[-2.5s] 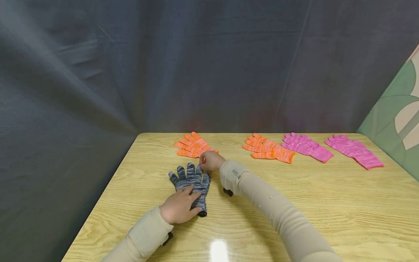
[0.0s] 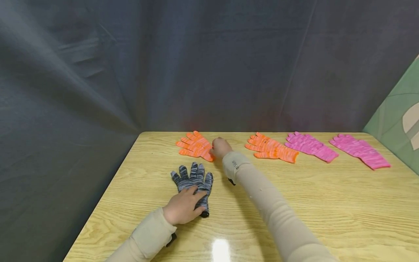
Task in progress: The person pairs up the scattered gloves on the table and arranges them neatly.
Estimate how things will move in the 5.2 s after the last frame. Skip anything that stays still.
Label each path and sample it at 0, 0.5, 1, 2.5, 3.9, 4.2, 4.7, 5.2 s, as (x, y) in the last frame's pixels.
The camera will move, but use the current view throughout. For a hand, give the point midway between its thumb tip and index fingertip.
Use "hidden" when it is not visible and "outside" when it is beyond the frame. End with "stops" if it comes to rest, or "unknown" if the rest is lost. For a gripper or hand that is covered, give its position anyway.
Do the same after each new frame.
orange knit glove: (200, 148) (202, 148) (203, 148) (211, 142) (226, 147) (231, 150) (234, 156) (236, 161)

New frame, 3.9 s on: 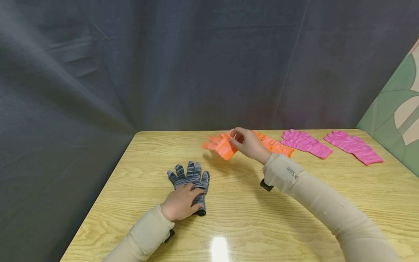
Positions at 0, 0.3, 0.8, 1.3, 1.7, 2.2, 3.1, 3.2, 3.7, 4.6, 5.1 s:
orange knit glove: (223, 145) (228, 148) (230, 153) (232, 159) (233, 165) (231, 174) (233, 183) (233, 184) stops
right hand: (234, 140) (239, 143) (242, 148) (245, 154) (246, 160) (246, 169) (244, 184) (244, 186) (245, 195) (246, 201) (246, 201)

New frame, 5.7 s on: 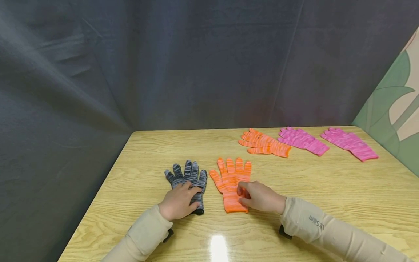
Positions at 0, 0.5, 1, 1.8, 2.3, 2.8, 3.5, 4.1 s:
right hand: (244, 200) (245, 195) (247, 188) (256, 174) (264, 165) (273, 155) (283, 148) (284, 147)

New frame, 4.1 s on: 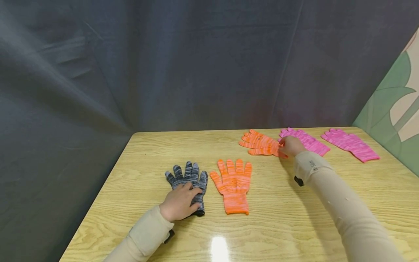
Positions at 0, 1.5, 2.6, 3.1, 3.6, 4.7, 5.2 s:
orange knit glove: (266, 145) (267, 144) (270, 141) (271, 137) stops
right hand: (285, 148) (283, 148) (287, 143) stops

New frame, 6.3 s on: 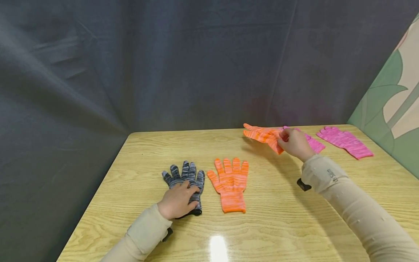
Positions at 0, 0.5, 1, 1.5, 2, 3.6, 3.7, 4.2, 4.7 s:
orange knit glove: (266, 136) (265, 136) (264, 136) (262, 136) (260, 138) (252, 145) (252, 145) (249, 149) (245, 151)
right hand: (284, 140) (283, 141) (281, 142) (278, 142) (275, 144) (266, 150) (265, 151) (263, 154) (260, 156)

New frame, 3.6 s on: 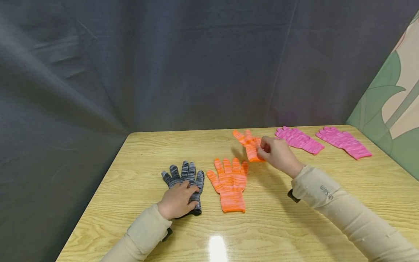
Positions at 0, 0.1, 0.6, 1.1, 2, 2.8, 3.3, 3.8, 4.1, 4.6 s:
orange knit glove: (251, 145) (251, 145) (249, 148) (244, 151) (238, 158) (232, 165) (230, 168) (227, 172) stops
right hand: (265, 150) (265, 151) (262, 154) (259, 156) (253, 163) (249, 169) (247, 172) (243, 176) (243, 177) (241, 179)

